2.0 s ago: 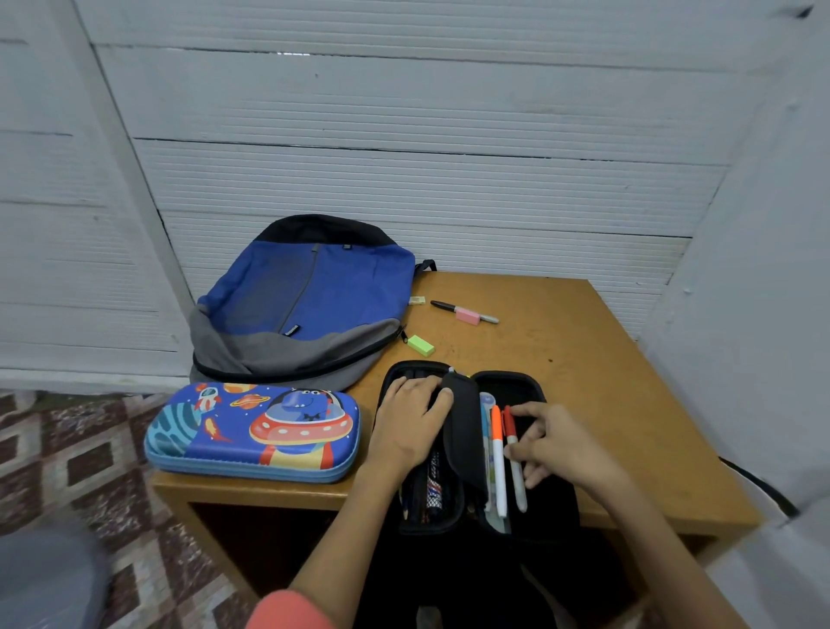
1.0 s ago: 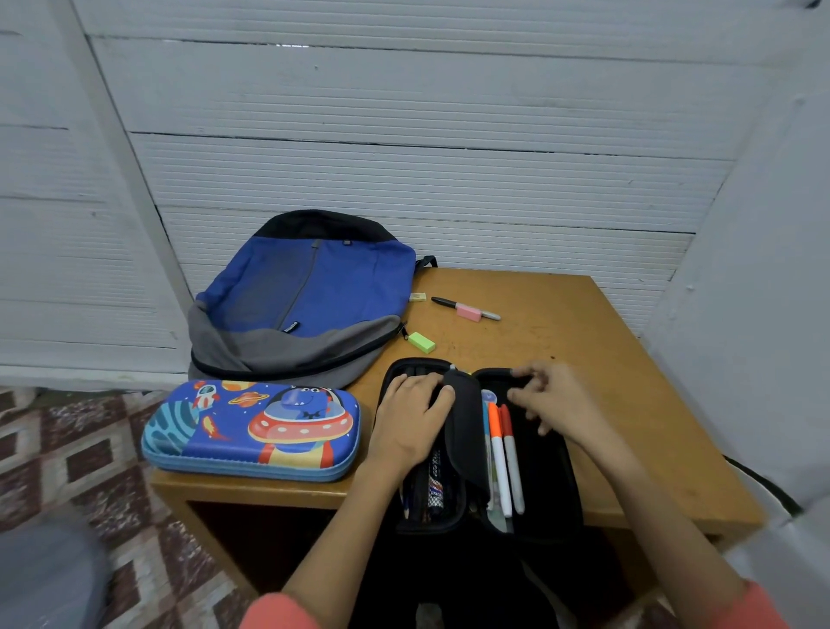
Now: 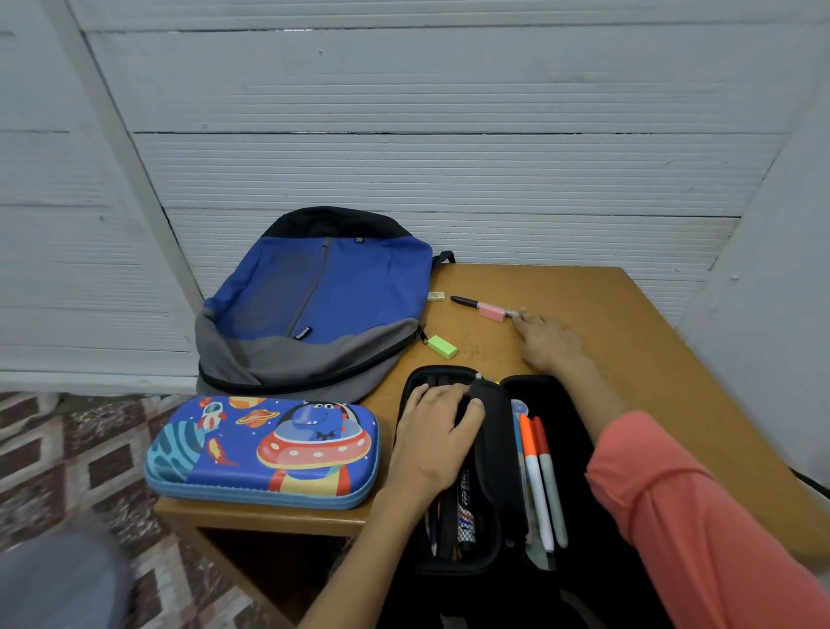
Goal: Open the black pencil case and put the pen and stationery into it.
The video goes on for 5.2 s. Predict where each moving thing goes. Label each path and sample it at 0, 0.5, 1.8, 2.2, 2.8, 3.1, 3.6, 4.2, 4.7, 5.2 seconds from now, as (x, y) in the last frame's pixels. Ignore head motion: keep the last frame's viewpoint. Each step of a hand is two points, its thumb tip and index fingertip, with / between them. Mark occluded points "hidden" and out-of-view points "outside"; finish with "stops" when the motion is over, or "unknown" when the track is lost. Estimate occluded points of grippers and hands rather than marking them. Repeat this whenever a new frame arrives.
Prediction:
black-capped marker: (488, 306) (522, 325) (574, 345) (576, 447) (569, 493) (565, 497) (565, 494) stops
green eraser: (442, 346) (442, 346) (442, 346) (442, 346) (442, 346) (442, 346) (442, 346) (442, 346) (445, 347) (500, 334)
right hand: (536, 337)/(517, 311) (544, 341)/(541, 334) (566, 333)/(565, 321) (558, 429)/(559, 397) (549, 469)/(550, 432) (546, 464)/(549, 434) (545, 463)/(546, 438) (474, 341)/(480, 331) (441, 357)/(431, 340) (496, 353)/(486, 324)

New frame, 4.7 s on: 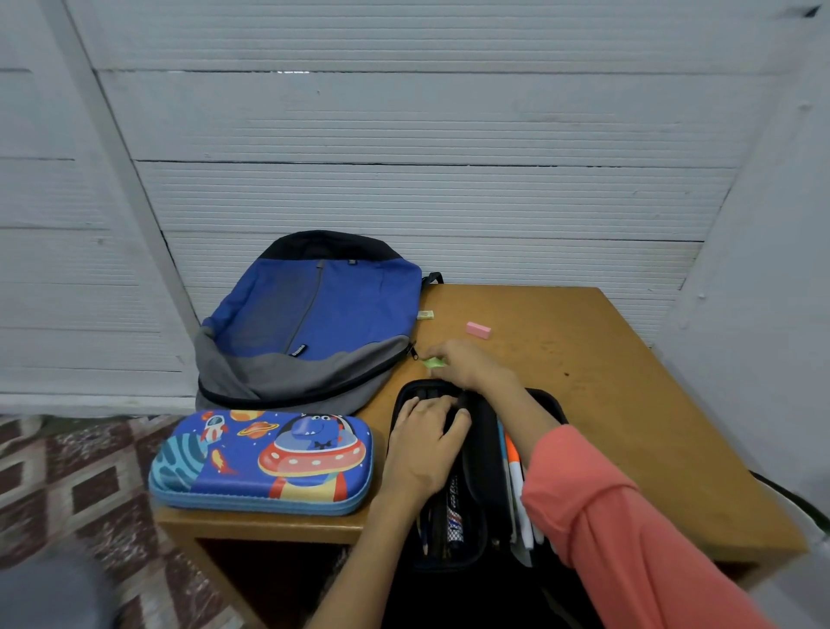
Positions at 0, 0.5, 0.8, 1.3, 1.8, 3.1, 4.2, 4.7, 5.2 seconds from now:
green eraser: (434, 362) (485, 349) (507, 380) (509, 401) stops
pink eraser: (479, 329) (479, 329) (479, 329) (479, 329) (479, 329) (477, 334) (521, 409) (512, 417) (512, 418)
right hand: (430, 372)/(421, 356) (482, 368)/(472, 341) (508, 391)/(499, 373) (509, 411)/(506, 402) (511, 409)/(506, 405) (494, 358)/(480, 336) (528, 417)/(520, 405) (517, 421)/(509, 409) (520, 413)/(508, 405)

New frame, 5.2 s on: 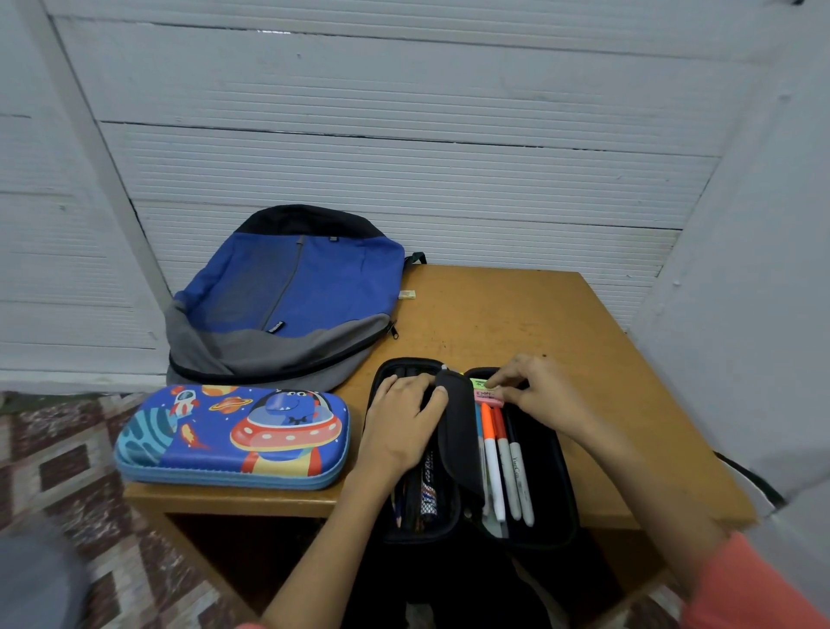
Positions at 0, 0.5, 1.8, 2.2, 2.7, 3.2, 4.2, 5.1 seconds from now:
small cream eraser: (407, 294) (407, 294) (404, 291) (442, 318) (515, 349) (515, 365) (514, 394) (514, 394)
left hand: (440, 379)/(444, 383) (440, 378)/(444, 389) (443, 383)/(448, 381) (444, 381)/(450, 376) (441, 380)/(447, 386) (442, 379)/(448, 386) (441, 378)/(445, 383) (483, 370)/(466, 400)
right hand: (497, 392)/(486, 384) (523, 463)/(507, 431) (429, 317)/(410, 289) (448, 324)/(452, 321) (517, 354)/(524, 357) (510, 381)/(517, 397) (538, 396)/(535, 390) (538, 395)/(536, 395)

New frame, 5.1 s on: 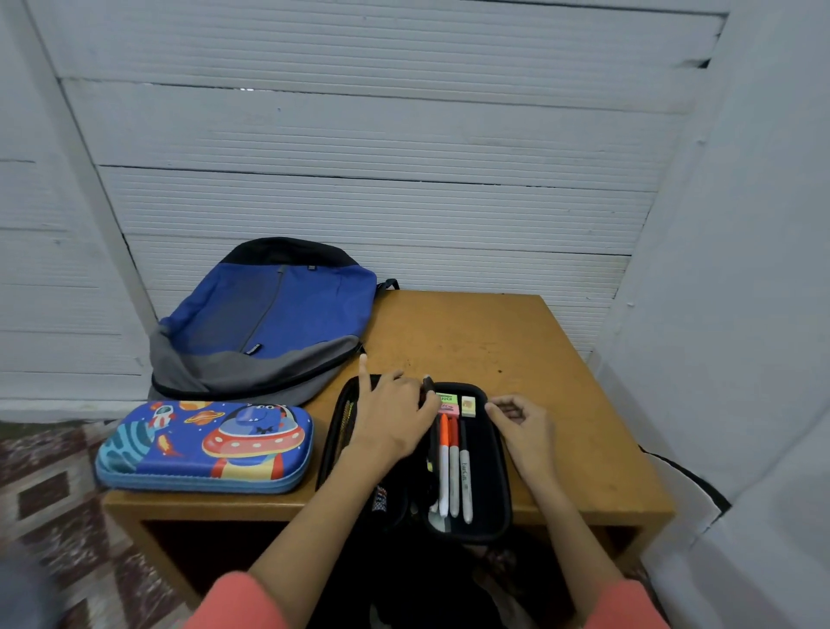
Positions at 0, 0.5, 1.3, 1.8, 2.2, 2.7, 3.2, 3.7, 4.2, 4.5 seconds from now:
black pencil case with cartoon lid: (421, 457) (413, 457) (413, 457) (416, 454) (416, 454) (418, 455) (420, 454) (431, 433) (424, 415) (415, 418)
left hand: (431, 382)/(419, 410) (487, 409)/(446, 431) (494, 423)/(452, 386) (375, 431)/(368, 403) (365, 428)/(367, 391) (350, 454)/(353, 421) (354, 453)/(363, 420) (359, 425)/(362, 394) (365, 408)/(352, 368) (352, 398)/(353, 360)
right hand: (487, 405)/(486, 405) (488, 405)/(487, 406) (489, 404)/(487, 406) (486, 401)/(486, 405) (488, 405)/(486, 405) (481, 405)/(487, 391) (476, 396)/(474, 380) (513, 402)/(503, 390) (508, 434)/(525, 440) (487, 456)/(511, 461)

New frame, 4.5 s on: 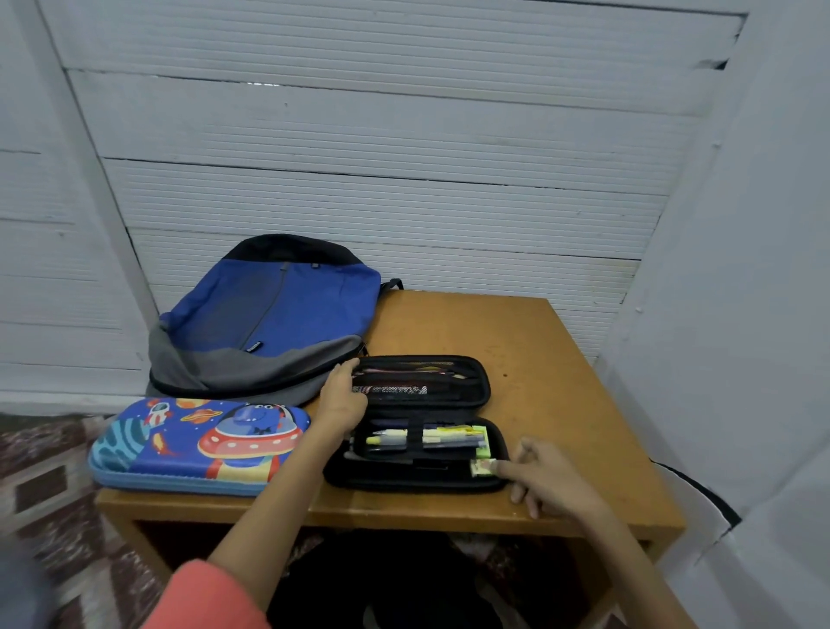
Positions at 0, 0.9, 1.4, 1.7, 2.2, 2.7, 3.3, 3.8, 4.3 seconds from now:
left hand: (353, 399)/(355, 361) (343, 444)/(362, 394) (342, 444)/(363, 395) (343, 442)/(363, 396) (350, 372)/(365, 358) (358, 381)/(362, 372) (371, 377)/(377, 362) stops
right hand: (490, 463)/(516, 470) (484, 437)/(480, 433) (473, 431)/(467, 428) (467, 433)/(460, 433) (457, 379)/(451, 369) (449, 377)/(440, 365) (448, 372)/(444, 362) (434, 369)/(439, 367) (433, 367)/(431, 363)

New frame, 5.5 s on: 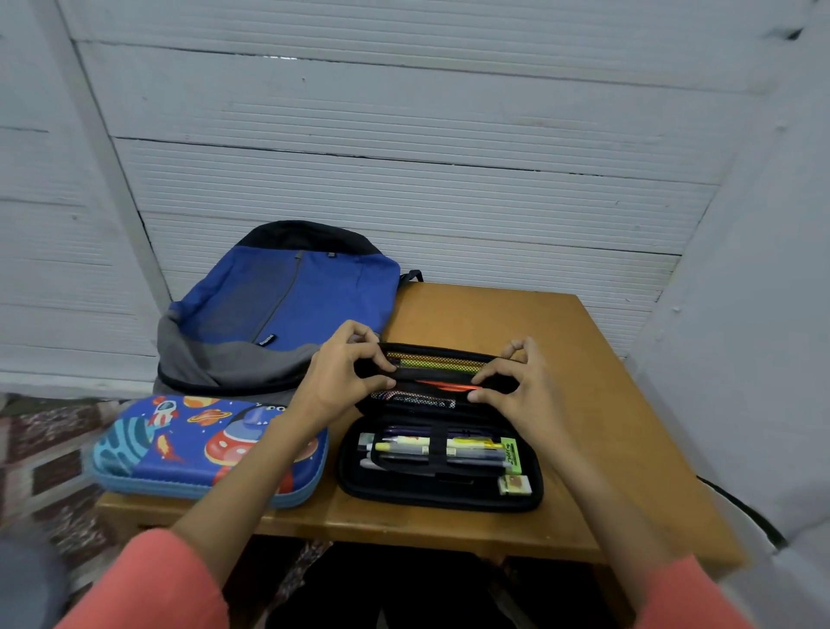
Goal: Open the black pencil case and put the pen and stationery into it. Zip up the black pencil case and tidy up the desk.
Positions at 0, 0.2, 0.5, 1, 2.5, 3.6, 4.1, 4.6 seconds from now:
black pencil case with cartoon lid: (438, 431) (441, 436) (439, 447) (435, 459) (440, 451) (455, 417) stops
left hand: (395, 385)/(391, 372) (393, 397)/(387, 385) (382, 412)/(379, 405) (354, 500)/(369, 482) (419, 497)/(431, 398) (367, 376)/(397, 366) (373, 376)/(401, 372) (380, 377)/(399, 378)
right hand: (465, 394)/(474, 381) (473, 405)/(483, 401) (492, 431)/(487, 424) (510, 480)/(485, 471) (452, 500)/(454, 412) (443, 419)/(467, 397) (443, 419)/(466, 391) (443, 420)/(464, 389)

